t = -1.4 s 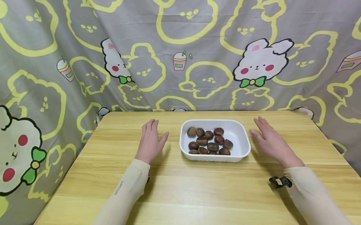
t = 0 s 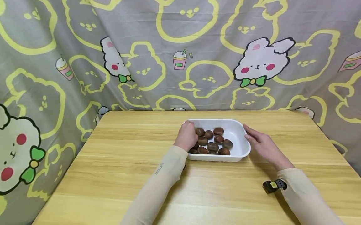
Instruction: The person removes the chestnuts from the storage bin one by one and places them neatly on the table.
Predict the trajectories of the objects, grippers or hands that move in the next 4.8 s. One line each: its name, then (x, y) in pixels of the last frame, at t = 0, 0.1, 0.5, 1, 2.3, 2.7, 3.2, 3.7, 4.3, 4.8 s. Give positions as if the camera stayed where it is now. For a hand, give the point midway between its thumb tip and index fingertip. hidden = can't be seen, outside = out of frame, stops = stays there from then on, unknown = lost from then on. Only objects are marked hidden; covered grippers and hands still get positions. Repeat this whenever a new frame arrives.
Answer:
brown chestnut: hidden hidden hidden (196, 129) (164, 128) (164, 131) (165, 132) (166, 132) stops
left hand: (195, 133) (195, 133) (196, 134) (196, 131) (164, 127) (165, 130) (165, 131) (167, 131) (167, 130) (167, 126)

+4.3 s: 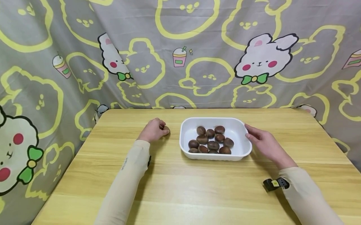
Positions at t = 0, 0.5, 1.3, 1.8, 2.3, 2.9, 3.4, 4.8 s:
brown chestnut: (193, 144) (193, 144) (193, 144) (193, 144) (196, 143) (197, 142) (197, 142) (182, 129)
left hand: (167, 129) (167, 125) (193, 135) (199, 143) (196, 146) (196, 145) (198, 144) (185, 131)

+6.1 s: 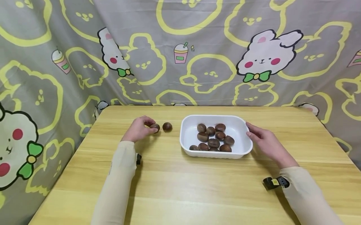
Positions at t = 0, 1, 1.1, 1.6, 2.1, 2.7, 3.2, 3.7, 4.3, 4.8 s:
left hand: (156, 127) (153, 130) (153, 130) (152, 129) (161, 120) (193, 128) (205, 135) (206, 137) (207, 138) (208, 140)

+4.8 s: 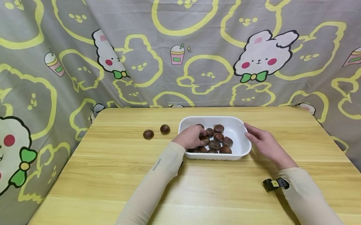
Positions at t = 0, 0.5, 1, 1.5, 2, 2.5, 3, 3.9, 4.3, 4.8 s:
oblong brown chestnut: (205, 140) (204, 140) (206, 136) (205, 133) (201, 133) (191, 129) (171, 120) (136, 125) (135, 130) (134, 136)
left hand: (206, 142) (206, 142) (208, 139) (208, 136) (204, 134) (193, 131) (172, 120) (136, 125) (134, 131) (133, 136)

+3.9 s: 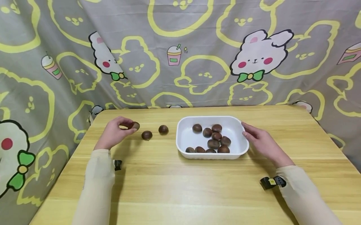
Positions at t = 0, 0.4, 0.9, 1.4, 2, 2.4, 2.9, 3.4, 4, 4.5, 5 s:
oblong brown chestnut: (134, 126) (133, 131) (132, 137) (133, 139) (133, 140) stops
left hand: (134, 126) (132, 132) (131, 137) (132, 140) (130, 137) (142, 126) (177, 133) (193, 147) (191, 150) (192, 150) (196, 146)

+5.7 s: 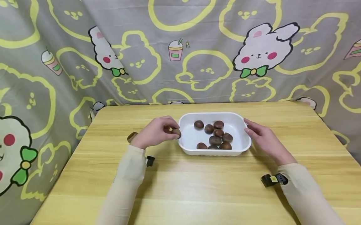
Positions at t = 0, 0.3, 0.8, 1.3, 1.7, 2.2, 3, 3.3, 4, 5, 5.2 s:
brown chestnut: (177, 133) (166, 136) (160, 141) (161, 142) stops
left hand: (179, 135) (169, 136) (163, 141) (164, 143) (165, 142) (165, 142) (162, 139) (163, 133) (181, 131) (205, 145) (205, 146)

